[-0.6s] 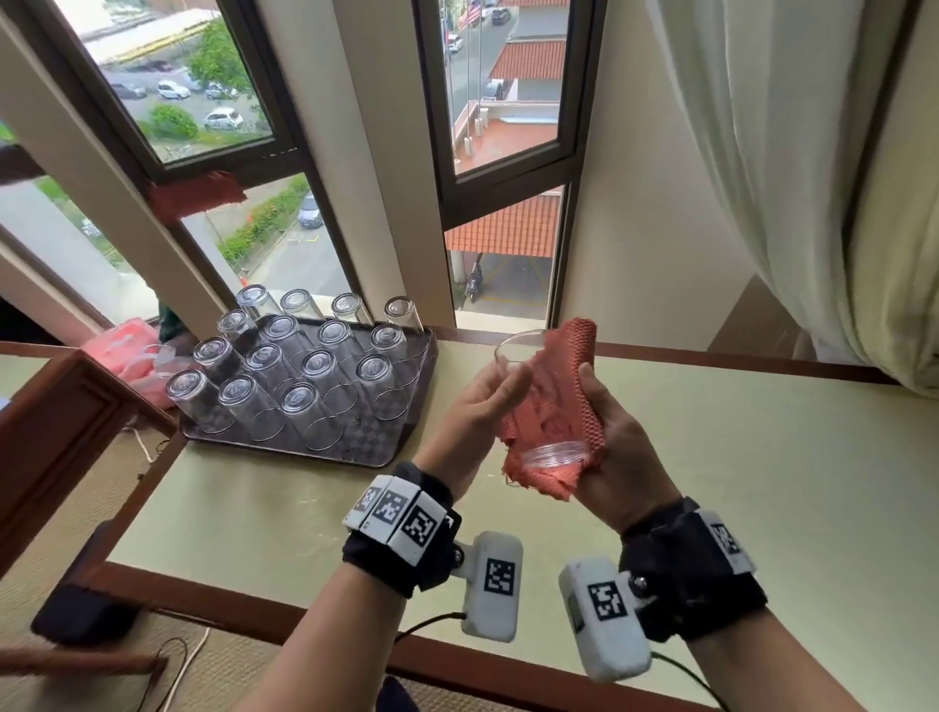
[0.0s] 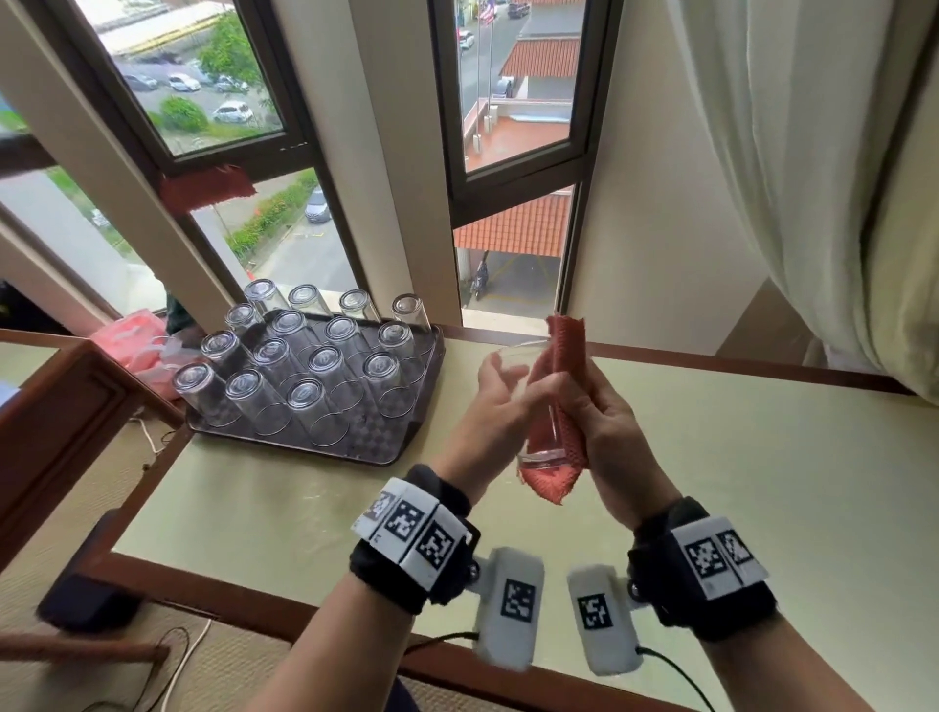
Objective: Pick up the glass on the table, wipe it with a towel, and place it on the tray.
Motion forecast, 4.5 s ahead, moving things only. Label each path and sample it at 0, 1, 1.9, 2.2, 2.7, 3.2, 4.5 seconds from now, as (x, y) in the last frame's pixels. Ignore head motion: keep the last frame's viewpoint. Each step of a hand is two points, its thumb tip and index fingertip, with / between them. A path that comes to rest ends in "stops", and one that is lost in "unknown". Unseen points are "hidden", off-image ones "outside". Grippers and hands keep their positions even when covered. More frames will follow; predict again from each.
clear drinking glass: (533, 405) (524, 401) (512, 413) (526, 418) (545, 403) (489, 405) (458, 414)
red towel: (562, 411) (574, 433) (551, 408) (563, 413) (579, 432) (540, 442) (508, 431)
left hand: (570, 374)/(520, 359) (530, 427)/(492, 375) (513, 445)/(494, 379) (524, 449)/(507, 386) (563, 450)/(517, 385) (532, 403)/(528, 380) (476, 418)/(440, 378)
right hand: (564, 376)/(553, 335) (602, 388)/(551, 380) (571, 361)/(529, 369) (580, 362)/(536, 370) (623, 379)/(566, 375) (537, 414)/(514, 398) (516, 447)/(493, 409)

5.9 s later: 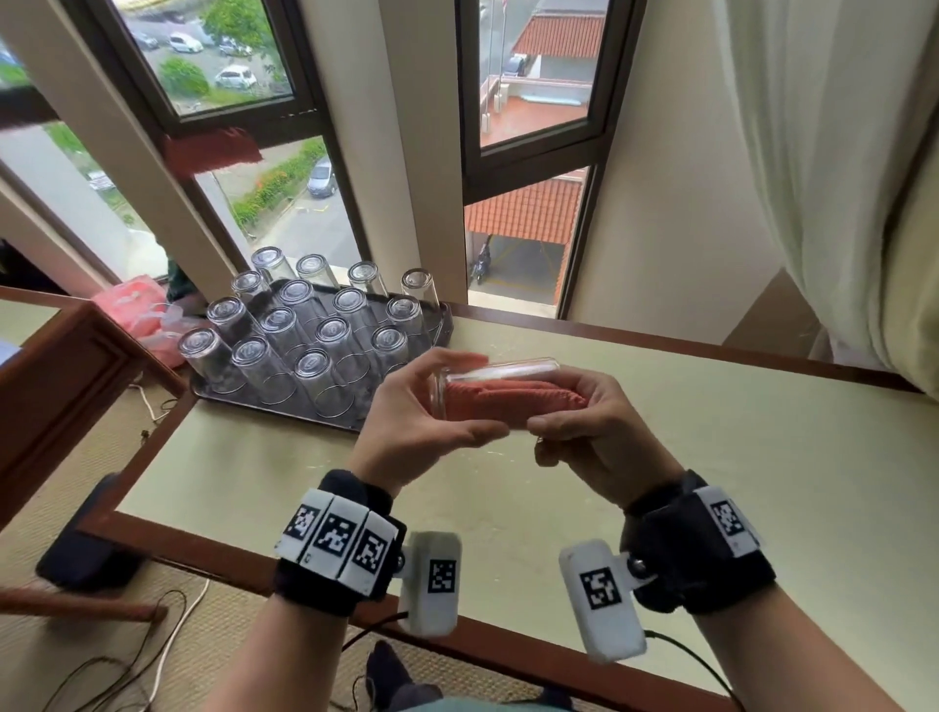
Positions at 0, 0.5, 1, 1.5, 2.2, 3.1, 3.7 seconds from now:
clear drinking glass: (499, 395) (507, 388) (506, 388) (512, 402) (508, 397) (451, 383) (420, 373)
red towel: (514, 401) (527, 396) (520, 400) (526, 410) (524, 407) (470, 390) (432, 376)
left hand: (505, 440)/(485, 367) (529, 414)/(493, 361) (514, 438)/(491, 363) (519, 450)/(498, 375) (522, 410)/(491, 386) (465, 399)/(437, 365) (424, 407)/(407, 342)
right hand: (525, 430)/(505, 384) (540, 431)/(517, 376) (529, 433)/(510, 380) (537, 448)/(518, 396) (550, 436)/(527, 397) (472, 423)/(461, 377) (445, 397)/(425, 361)

